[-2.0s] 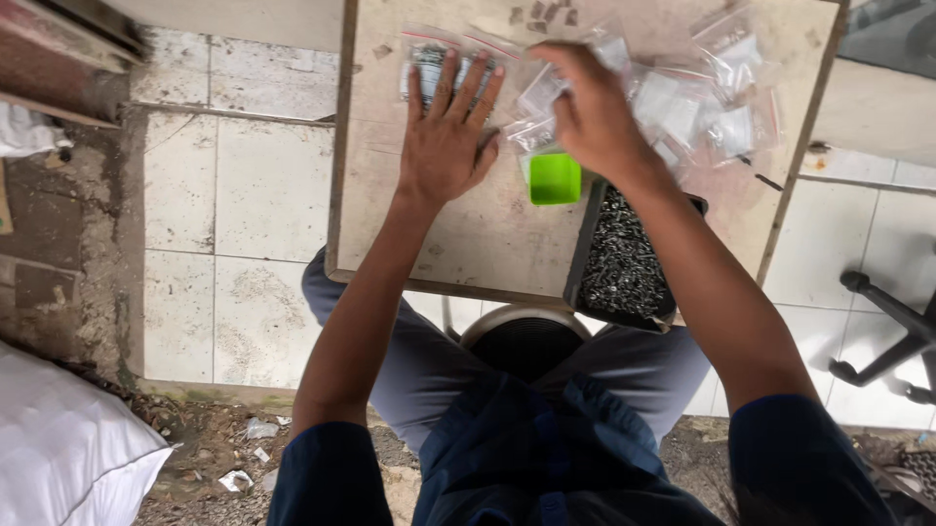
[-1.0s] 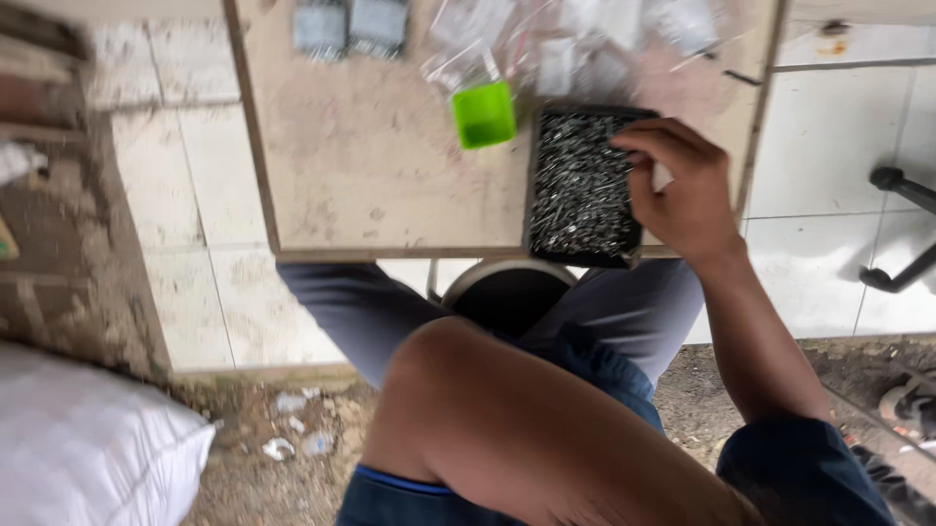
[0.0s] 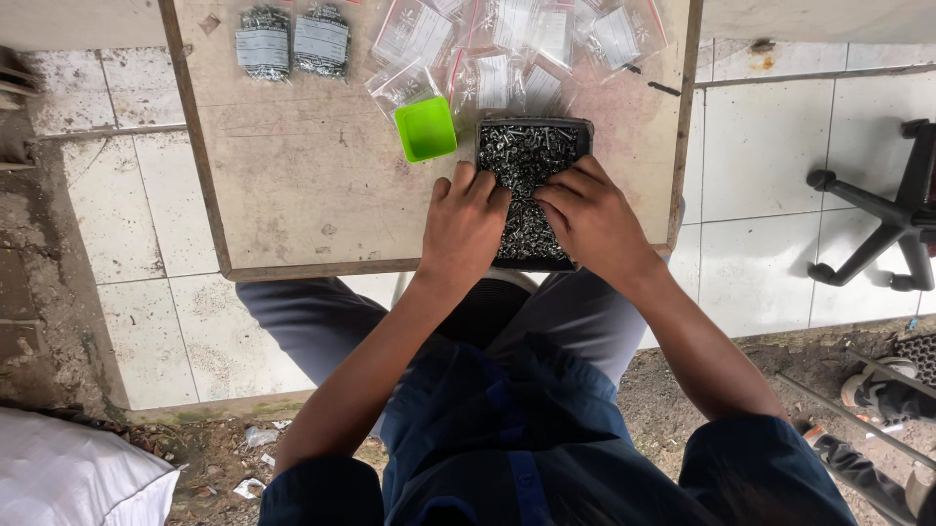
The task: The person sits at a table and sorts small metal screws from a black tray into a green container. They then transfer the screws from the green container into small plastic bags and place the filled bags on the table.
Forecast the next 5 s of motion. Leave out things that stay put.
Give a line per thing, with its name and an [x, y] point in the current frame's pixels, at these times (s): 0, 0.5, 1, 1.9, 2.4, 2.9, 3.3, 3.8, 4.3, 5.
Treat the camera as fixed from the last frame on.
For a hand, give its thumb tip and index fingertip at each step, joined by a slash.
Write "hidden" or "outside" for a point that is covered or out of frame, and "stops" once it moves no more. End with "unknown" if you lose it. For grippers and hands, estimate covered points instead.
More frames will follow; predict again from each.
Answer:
left hand: [496, 196]/[496, 204] [498, 202]/[499, 209] [496, 197]/[495, 194] [514, 230]/[511, 222] [521, 227]/[515, 218] [513, 228]/[514, 223] [509, 227]/[509, 234] [474, 199]/[473, 195] [431, 165]/[428, 156] [477, 192]/[482, 194]
right hand: [538, 197]/[536, 198] [536, 207]/[532, 201] [545, 193]/[536, 184] [545, 193]/[548, 191] [549, 190]/[549, 189] [551, 187]/[549, 186] [548, 192]/[548, 188] [544, 196]/[542, 193] [488, 174]/[489, 171] [536, 209]/[533, 206]

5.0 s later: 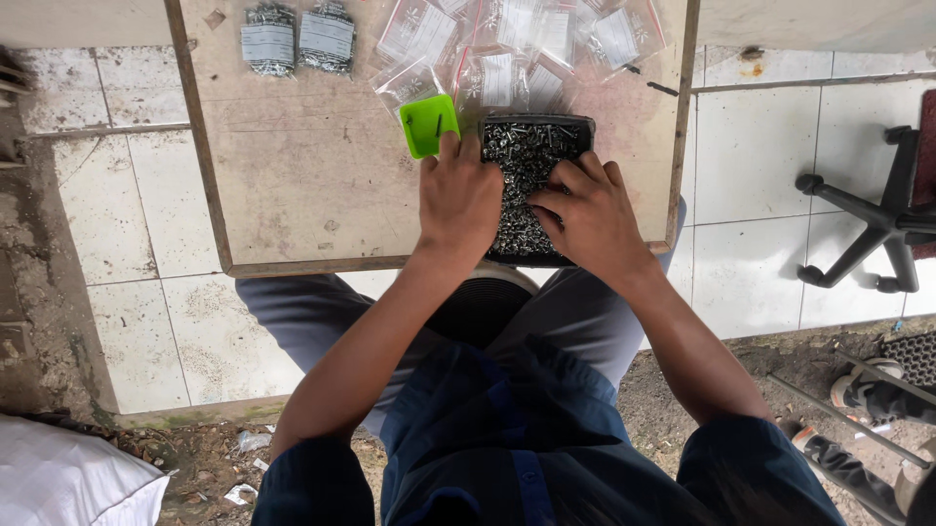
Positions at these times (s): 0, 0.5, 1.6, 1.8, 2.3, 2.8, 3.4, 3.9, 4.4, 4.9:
small metal screw: hidden hidden [548, 180] [536, 160] [475, 136] [520, 130] [472, 134] hidden hidden hidden
left hand: [480, 189]/[485, 191] [448, 134]/[446, 146] [490, 208]/[489, 219] [505, 208]/[494, 210] [432, 164]/[433, 160] [507, 139]/[502, 144] [454, 137]/[447, 142] [497, 152]/[505, 146] [504, 126]/[508, 130] [490, 139]/[492, 140]
right hand: [540, 206]/[537, 202] [543, 162]/[541, 157] [562, 176]/[561, 175] [552, 157]/[549, 155] [491, 134]/[483, 127] [523, 134]/[526, 132] [478, 124]/[485, 124] [526, 133]/[535, 127] [529, 135]/[533, 150] [517, 140]/[519, 135]

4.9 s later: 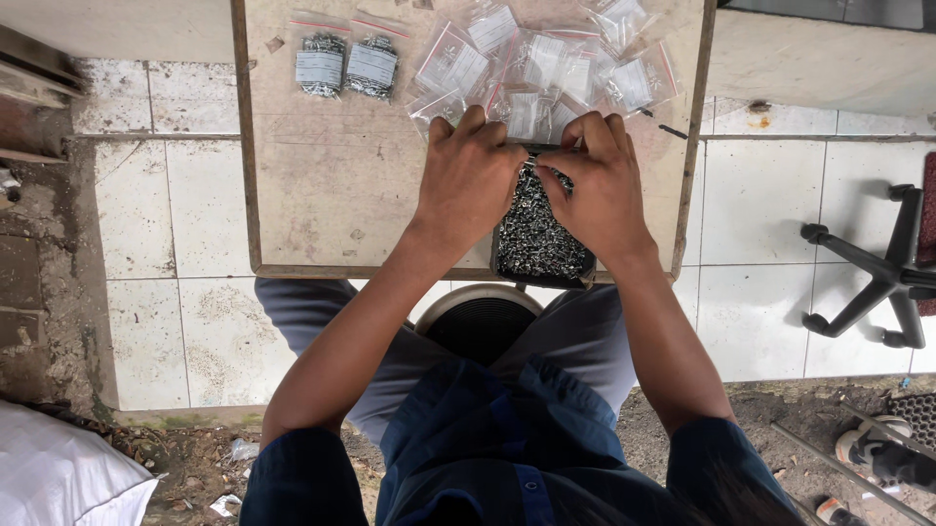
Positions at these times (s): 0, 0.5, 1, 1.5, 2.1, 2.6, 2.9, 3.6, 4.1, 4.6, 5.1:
black tray of screws: [544, 216] [544, 216] [547, 213] [529, 201] stops
left hand: [515, 164]/[516, 165] [444, 173]/[449, 120] [506, 190]/[525, 179] [484, 172]/[501, 169] [509, 158]/[513, 152] [506, 139]/[506, 138] [446, 159]/[444, 136] [519, 154]/[512, 153] [475, 157]/[476, 141] [456, 154]/[452, 161] [458, 153]/[459, 152]
right hand: [539, 166]/[542, 162] [518, 157]/[511, 116] [571, 171]/[563, 154] [585, 142]/[583, 134] [569, 165]/[570, 157] [543, 146]/[548, 135] [558, 167]/[560, 156] [528, 157]/[535, 139] [539, 157]/[545, 157] [513, 143]/[510, 142] [504, 150]/[507, 148]

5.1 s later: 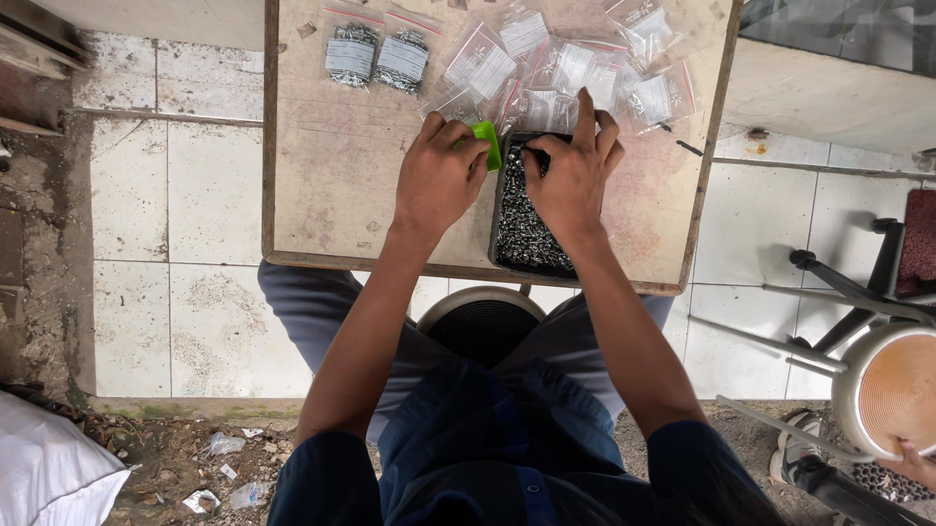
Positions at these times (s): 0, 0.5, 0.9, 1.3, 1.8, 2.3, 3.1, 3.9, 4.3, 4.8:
left hand: [482, 152]/[484, 151] [509, 164]/[521, 146] [493, 151]/[498, 149] [482, 165]/[489, 157] [498, 165]/[512, 153] [494, 165]/[505, 159] [471, 156]/[476, 151] [500, 163]/[509, 155] [524, 173]/[530, 155] [461, 140]/[469, 132]
right hand: [526, 154]/[529, 151] [532, 159]/[534, 157] [550, 149]/[552, 127] [523, 196]/[518, 193] [535, 183]/[532, 176] [522, 198]/[525, 191] [550, 152]/[545, 139] [526, 169]/[531, 162] [534, 167]/[531, 168] [588, 163]/[590, 150]

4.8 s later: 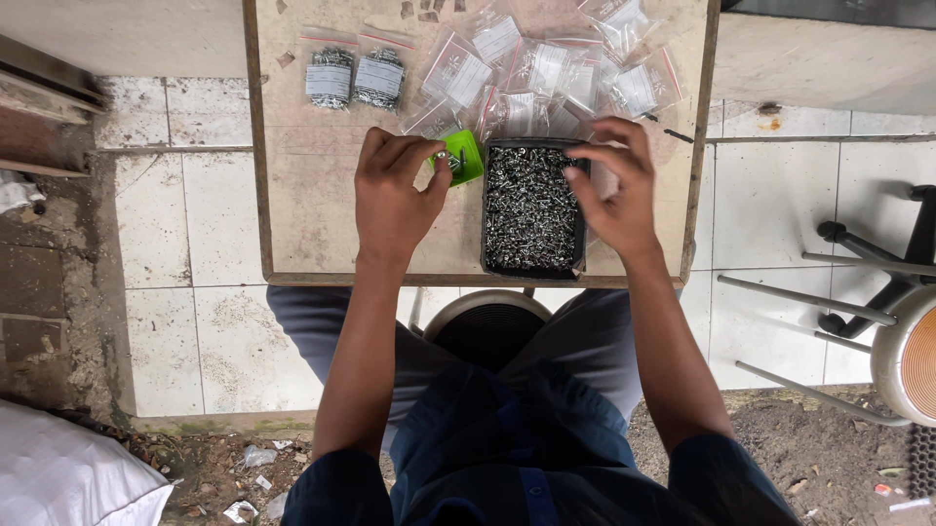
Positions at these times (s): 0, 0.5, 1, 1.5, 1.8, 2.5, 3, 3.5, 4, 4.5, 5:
left hand: [436, 155]/[442, 146] [502, 194]/[507, 185] [542, 204]/[542, 202] [529, 199]/[529, 205] [478, 162]/[481, 156] [471, 182]/[475, 172] [515, 198]/[519, 189] [512, 199]/[513, 188] [473, 181]/[475, 168] [547, 218]/[551, 211] [567, 210]/[559, 222]
right hand: [566, 165]/[567, 152] [574, 189]/[576, 170] [569, 211]/[571, 201] [555, 208]/[558, 201] [552, 203]/[555, 199] [547, 196]/[552, 195] [571, 190]/[573, 185] [543, 196]/[542, 189] [574, 229]/[577, 219] [581, 220]/[576, 207] [604, 203]/[601, 201]

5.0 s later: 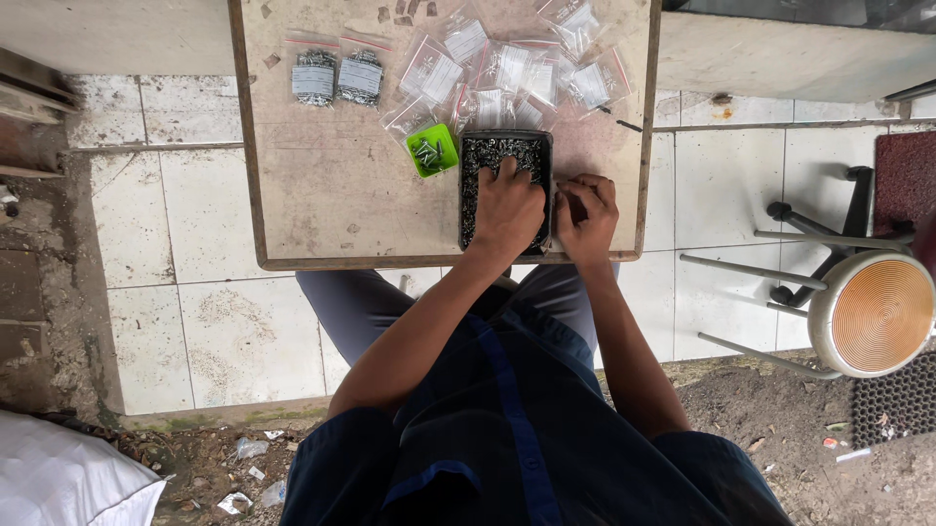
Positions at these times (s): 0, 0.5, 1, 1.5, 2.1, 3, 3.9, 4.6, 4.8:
left hand: [533, 196]/[526, 207] [458, 163]/[458, 161] [481, 220]/[490, 210] [483, 236]/[496, 227] [486, 229]/[487, 233] [420, 165]/[410, 159] [438, 201]/[453, 187] [453, 204]/[460, 193] [455, 204]/[462, 192]
right hand: [563, 188]/[560, 186] [566, 191]/[562, 187] [567, 192]/[563, 186] [529, 176]/[520, 176] [520, 185]/[520, 182] [528, 153]/[530, 153] [473, 207]/[469, 203] [452, 171]/[442, 152] [511, 172]/[503, 157]

